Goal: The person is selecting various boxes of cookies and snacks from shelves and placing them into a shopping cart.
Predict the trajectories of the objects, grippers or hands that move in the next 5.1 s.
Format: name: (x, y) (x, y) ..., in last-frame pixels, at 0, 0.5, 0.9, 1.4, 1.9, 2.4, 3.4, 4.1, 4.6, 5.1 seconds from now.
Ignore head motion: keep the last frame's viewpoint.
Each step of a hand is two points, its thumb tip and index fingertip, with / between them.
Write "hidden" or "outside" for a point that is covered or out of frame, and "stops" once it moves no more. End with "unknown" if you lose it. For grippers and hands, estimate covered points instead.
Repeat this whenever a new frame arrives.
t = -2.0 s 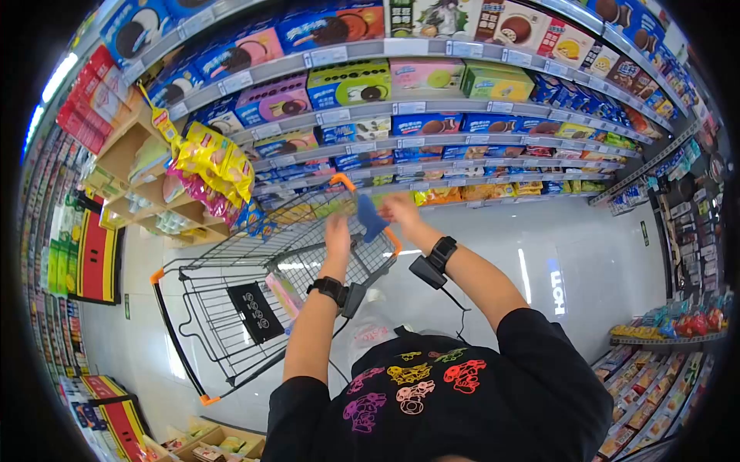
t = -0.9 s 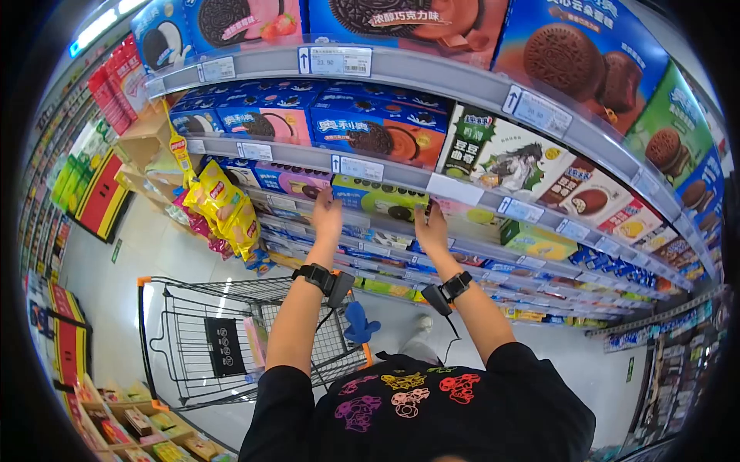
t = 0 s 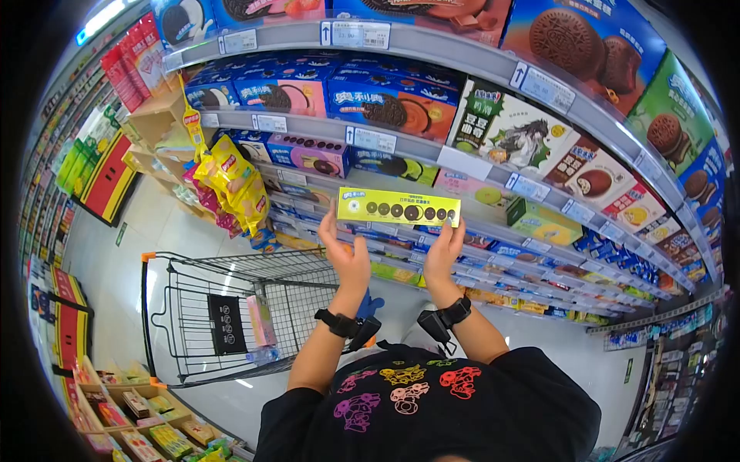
lime green and blue Oreo box: (399, 209) (350, 274) (389, 367) (306, 360) (254, 307) (267, 320) (266, 327) stops
left hand: (357, 237)/(332, 210) (370, 332)/(349, 314) (405, 413)/(413, 405) (292, 404)/(266, 377) (239, 323)/(258, 327) (263, 331)/(278, 335) (264, 325)/(272, 323) (279, 235)/(283, 232) (270, 178)/(271, 172) (276, 155)/(257, 146)
right hand: (447, 222)/(451, 210) (411, 270)/(392, 261) (412, 353)/(382, 353) (367, 338)/(355, 329) (247, 287)/(254, 280) (250, 299)/(260, 292) (277, 333)/(280, 330) (308, 257)/(315, 251) (322, 166)/(329, 144) (329, 165)/(338, 136)

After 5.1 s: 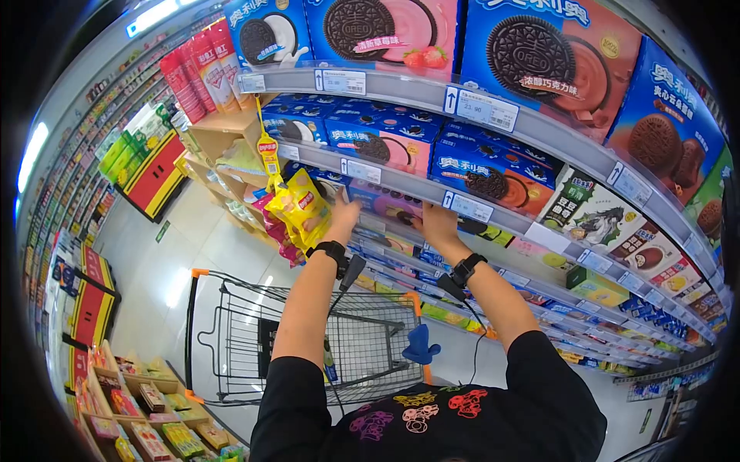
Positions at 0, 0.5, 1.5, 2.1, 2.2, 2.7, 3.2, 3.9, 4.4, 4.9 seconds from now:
purple and blue Oreo box: (387, 207) (396, 209) (385, 234) (332, 373) (314, 387) (258, 421) (316, 383) (321, 351) (318, 335) (314, 341)
left hand: (360, 201)/(338, 187) (369, 196)/(346, 186) (339, 221)/(337, 218) (304, 354)/(309, 347) (295, 371)/(313, 369) (248, 408)/(265, 403) (307, 374)/(320, 374) (319, 353)/(329, 356) (316, 341)/(327, 349) (315, 348)/(327, 354)
right hand: (415, 220)/(427, 193) (422, 217)/(426, 193) (422, 258)/(423, 244) (349, 376)/(343, 356) (328, 393)/(318, 379) (275, 444)/(257, 423) (313, 374)/(313, 377) (321, 342)/(320, 349) (315, 332)/(328, 333) (311, 339)/(318, 343)

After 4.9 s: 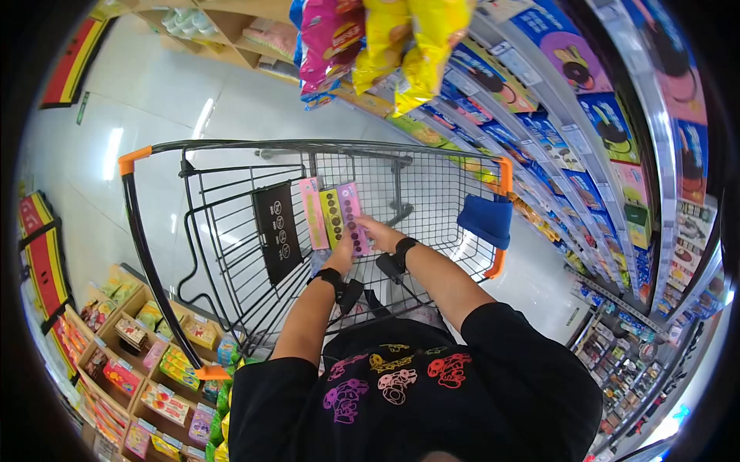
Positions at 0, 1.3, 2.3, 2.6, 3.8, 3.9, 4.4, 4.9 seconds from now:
purple and blue Oreo box: (565, 53) (565, 53) (579, 56) (570, 64) (498, 263) (481, 258) (377, 212) (379, 202)
left hand: (347, 223)/(361, 227) (586, 91)/(560, 78) (565, 73)/(536, 53) (588, 82)/(575, 79) (511, 267)/(490, 259) (489, 261)/(468, 255) (388, 223)/(376, 215) (391, 222)/(383, 210)
right hand: (355, 218)/(352, 215) (611, 124)/(617, 104) (607, 104)/(615, 82) (600, 118)/(615, 97) (499, 309)/(525, 286) (485, 310)/(513, 286) (392, 267)/(408, 245) (384, 249)/(401, 231)

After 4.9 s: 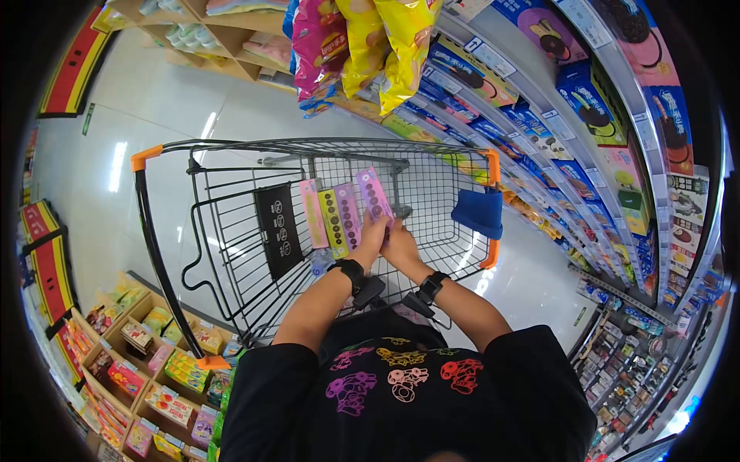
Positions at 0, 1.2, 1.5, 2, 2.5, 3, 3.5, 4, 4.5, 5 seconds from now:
pink and green Oreo box: (619, 171) (619, 171) (619, 171) (616, 163) (620, 183) (618, 205) (498, 215) (405, 207) (384, 209) (375, 205)
left hand: (385, 216)/(378, 206) (379, 207)/(370, 204) (526, 186)/(521, 172) (623, 204)/(615, 193) (626, 198)/(619, 194) (630, 225)/(626, 209) (517, 225)/(514, 213) (404, 201)/(418, 202) (377, 214)/(386, 213) (450, 210)/(444, 201)
right hand: (379, 242)/(395, 224) (421, 226)/(417, 214) (590, 209)/(596, 200) (626, 180)/(635, 174) (635, 209)/(643, 201) (635, 245)/(647, 238) (548, 267)/(554, 230) (408, 221)/(408, 203) (391, 230)/(388, 207) (487, 242)/(479, 229)

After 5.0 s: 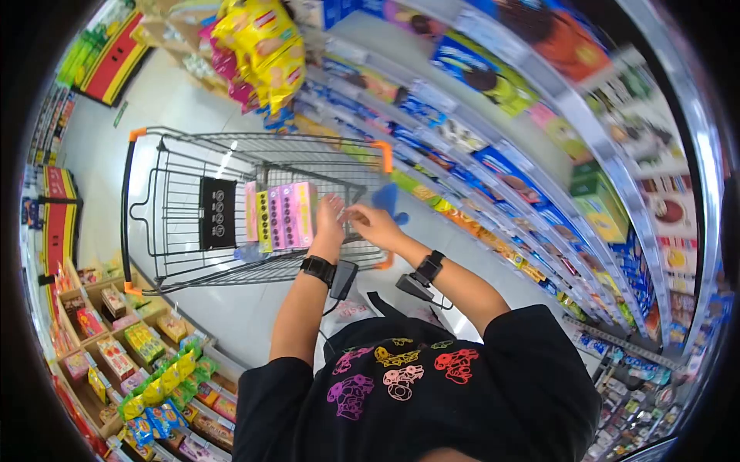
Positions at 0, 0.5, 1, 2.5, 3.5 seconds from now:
light green and yellow Oreo box: (600, 202) (600, 202) (593, 210) (590, 259) (391, 232)
left hand: (327, 195)/(333, 193) (583, 221)/(578, 205) (602, 206)/(595, 186) (595, 292)/(603, 262) (353, 285)/(334, 267)
right hand: (353, 223)/(347, 210) (610, 268)/(618, 261) (618, 245)/(626, 241) (623, 288)/(625, 279) (452, 230)/(455, 208)

